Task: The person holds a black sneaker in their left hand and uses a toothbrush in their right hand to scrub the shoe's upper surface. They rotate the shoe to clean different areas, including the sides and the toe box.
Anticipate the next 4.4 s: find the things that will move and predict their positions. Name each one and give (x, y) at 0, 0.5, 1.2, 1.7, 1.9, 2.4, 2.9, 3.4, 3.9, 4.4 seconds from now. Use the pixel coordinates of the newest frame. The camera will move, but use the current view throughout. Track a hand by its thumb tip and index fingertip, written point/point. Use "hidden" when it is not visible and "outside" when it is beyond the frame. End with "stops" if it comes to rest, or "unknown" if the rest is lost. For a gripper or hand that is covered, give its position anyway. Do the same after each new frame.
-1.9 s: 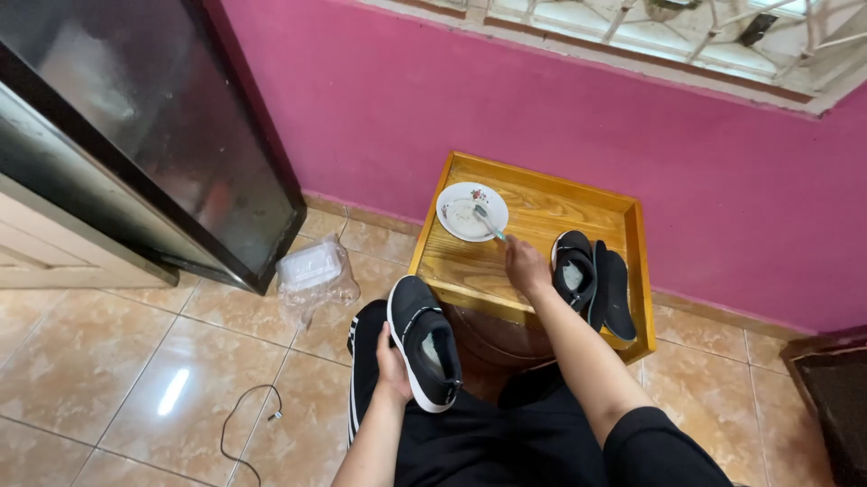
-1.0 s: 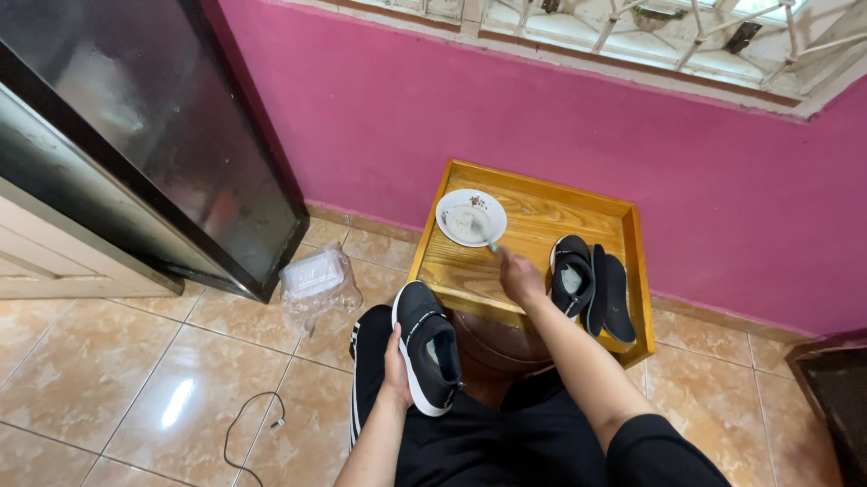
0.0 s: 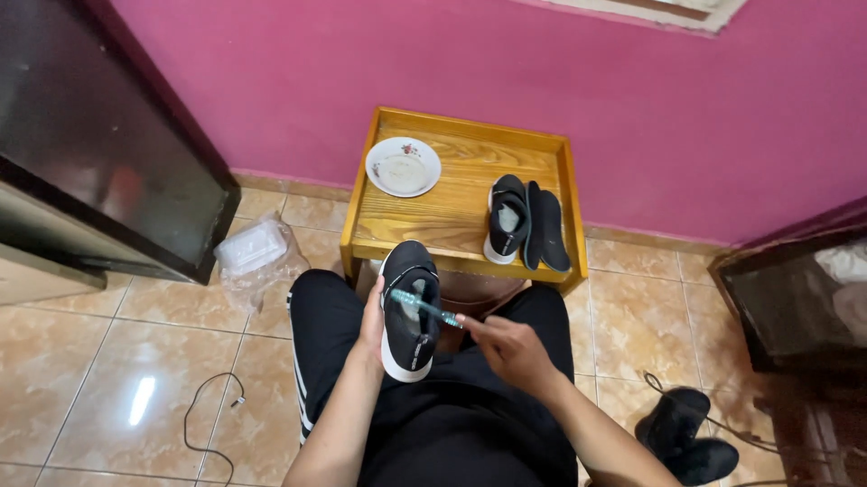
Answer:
black sneaker with white sole: (409, 310) (426, 308) (429, 307) (425, 301) (422, 300) (387, 283) (365, 275) (369, 275) (373, 278) (397, 281)
teal toothbrush: (431, 310) (446, 314) (495, 285) (483, 327) (487, 319) (492, 350) (463, 323) (463, 328) (449, 336) (464, 319)
left hand: (384, 270)/(420, 277) (401, 270)/(440, 276) (397, 269)/(441, 277) (396, 261)/(431, 267) (395, 262)/(432, 268) (354, 265)/(384, 258) (349, 279)/(350, 265) (354, 290)/(351, 261) (368, 309)/(349, 270) (370, 258)/(387, 258)
right hand: (475, 335)/(457, 320) (498, 344)/(476, 335) (522, 324)/(512, 303) (526, 355)/(513, 343) (527, 350)/(512, 335) (529, 365)/(513, 359) (499, 365)/(484, 347) (495, 367)/(479, 339) (470, 377)/(459, 342) (507, 348)/(479, 336)

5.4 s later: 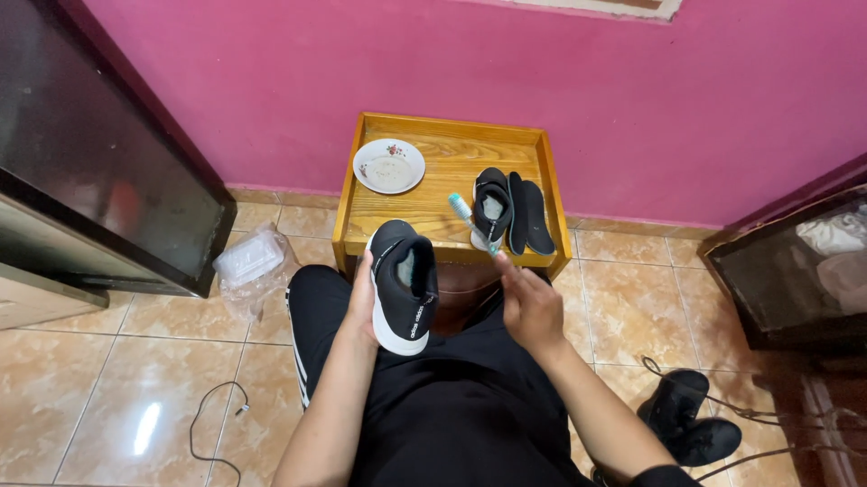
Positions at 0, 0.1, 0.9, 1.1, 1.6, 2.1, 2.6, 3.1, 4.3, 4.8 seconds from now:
black sneaker with white sole: (402, 287) (403, 287) (408, 285) (409, 285) (394, 276) (395, 272) stops
teal toothbrush: (480, 233) (442, 271) (453, 274) (456, 276) (456, 298) (461, 298) (461, 309) (462, 314) (458, 328) (458, 318)
left hand: (372, 243)/(410, 251) (374, 248)/(411, 255) (379, 247)/(420, 252) (377, 245)/(419, 251) (358, 239)/(388, 242) (371, 235)/(378, 241) (371, 253)/(384, 242) (362, 253)/(381, 248) (385, 270)/(381, 253) (370, 257)/(380, 254)
right hand: (510, 281)/(496, 257) (488, 303)/(467, 285) (492, 308)/(476, 286) (495, 309)/(480, 287) (497, 324)/(479, 302) (493, 314)/(477, 298) (497, 327)/(482, 321) (499, 323)/(484, 313) (484, 340)/(463, 326) (501, 332)/(480, 322)

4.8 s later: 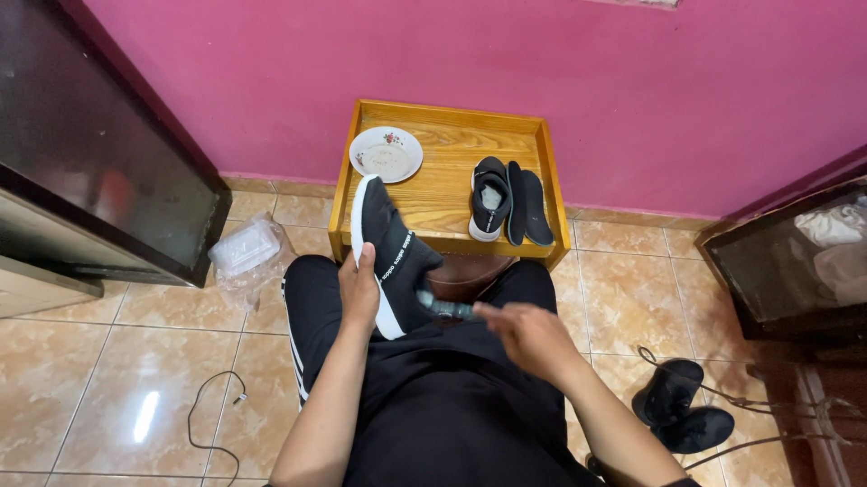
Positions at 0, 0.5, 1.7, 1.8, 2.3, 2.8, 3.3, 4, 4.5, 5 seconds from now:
black sneaker with white sole: (392, 257) (391, 255) (377, 253) (381, 255) (371, 246) (375, 249) (396, 260) (384, 252) (391, 260) (409, 270)
teal toothbrush: (454, 310) (458, 318) (460, 311) (457, 290) (451, 311) (457, 294) (452, 324) (466, 313) (485, 310) (493, 279)
left hand: (365, 249)/(375, 245) (373, 255)/(377, 260) (352, 241)/(365, 255) (355, 245)/(367, 254) (356, 247)/(358, 259) (344, 247)/(358, 260) (376, 251)/(376, 269) (350, 249)/(370, 252) (358, 240)/(378, 232) (370, 238)/(403, 237)
right hand: (497, 325)/(476, 315) (493, 326)/(472, 323) (490, 317)/(478, 308) (493, 306)/(482, 295) (494, 317)/(474, 330) (496, 309)/(480, 296) (485, 328)/(466, 321) (509, 333)/(485, 320) (511, 319)/(501, 312) (513, 259)/(498, 264)

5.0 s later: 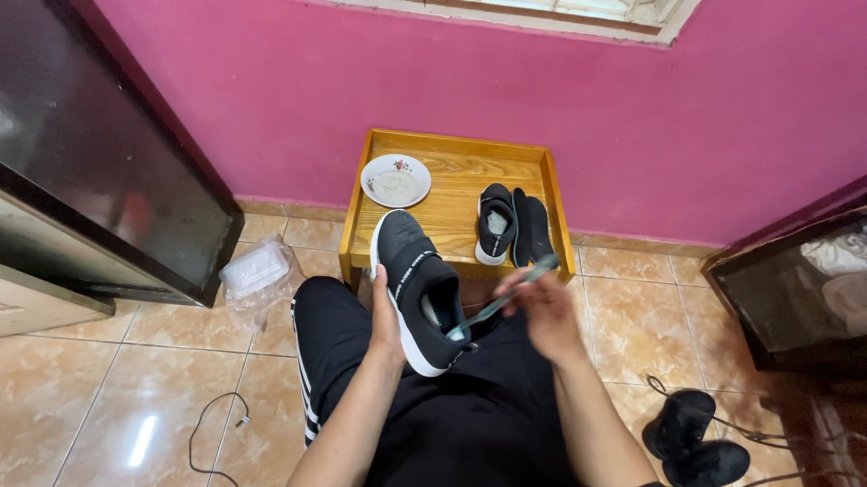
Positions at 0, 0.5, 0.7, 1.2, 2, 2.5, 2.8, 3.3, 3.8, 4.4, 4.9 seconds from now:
black sneaker with white sole: (417, 291) (424, 290) (415, 287) (394, 279) (394, 276) (400, 278) (398, 275) (414, 282) (407, 285) (417, 289) (423, 290)
teal toothbrush: (499, 300) (484, 297) (482, 295) (481, 284) (490, 302) (488, 293) (484, 298) (492, 296) (498, 313) (492, 320) (501, 324)
left hand: (380, 259)/(412, 259) (389, 257)/(421, 259) (379, 253)/(409, 252) (356, 255)/(379, 251) (363, 262)/(383, 253) (371, 268)/(382, 258) (371, 266)/(383, 258) (386, 274)/(397, 273) (378, 249)/(389, 253) (411, 241)/(393, 254) (400, 244)/(399, 261)
right hand: (518, 281)/(504, 285) (485, 289)/(474, 286) (504, 275)/(500, 274) (518, 265)/(516, 265) (505, 290)/(504, 290) (506, 285)/(500, 286) (499, 290)/(494, 289) (509, 290)/(502, 287) (514, 308)/(510, 307) (506, 317)/(513, 318) (507, 316)/(516, 315)

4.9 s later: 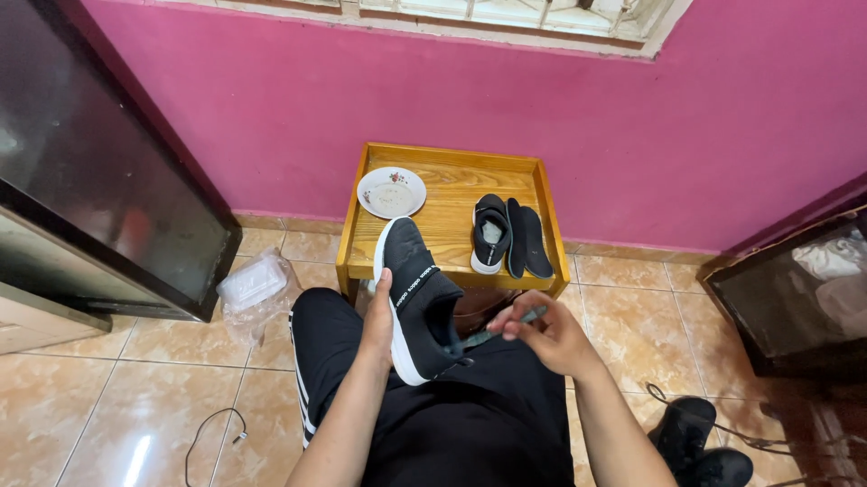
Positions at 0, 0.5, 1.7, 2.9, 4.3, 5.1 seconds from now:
teal toothbrush: (496, 331) (492, 319) (500, 314) (493, 328) (508, 296) (500, 314)
right hand: (501, 323)/(511, 321) (515, 311)/(524, 306) (524, 303)/(535, 298) (512, 309)/(524, 303) (534, 286)/(544, 283) (515, 294)/(529, 289)

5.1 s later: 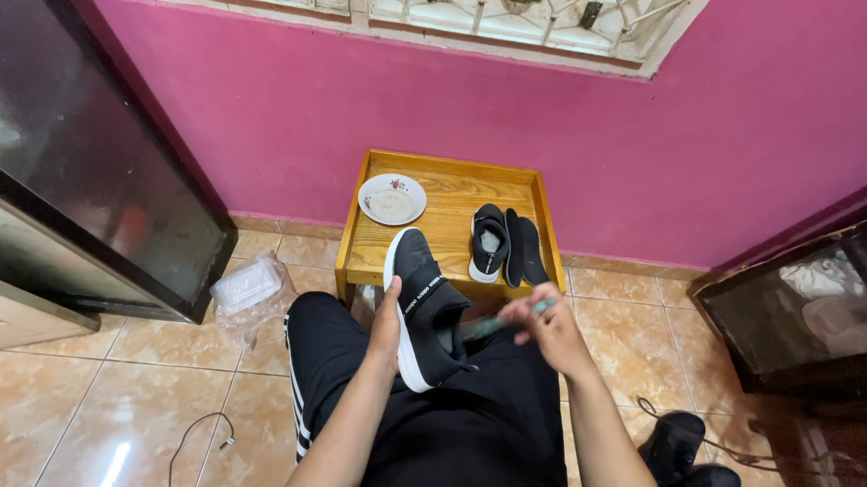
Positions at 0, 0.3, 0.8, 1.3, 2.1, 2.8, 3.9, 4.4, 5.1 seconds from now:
black sneaker with white sole: (425, 308) (426, 307) (426, 308) (426, 309) (421, 303) (421, 300) (410, 298) (403, 294) (406, 300)
left hand: (404, 262)/(402, 277) (405, 267)/(405, 280) (402, 271)/(410, 281) (401, 271)/(410, 283) (397, 285)/(378, 280) (401, 289)/(375, 278) (376, 284)/(367, 281) (374, 271)/(364, 262) (384, 266)/(376, 263)
right hand: (516, 303)/(529, 298) (513, 313)/(524, 307) (514, 313)/(526, 307) (527, 307)/(538, 301) (525, 295)/(531, 300) (532, 292)/(531, 298) (538, 298)/(542, 300) (540, 297)/(543, 297) (554, 294)/(535, 302)

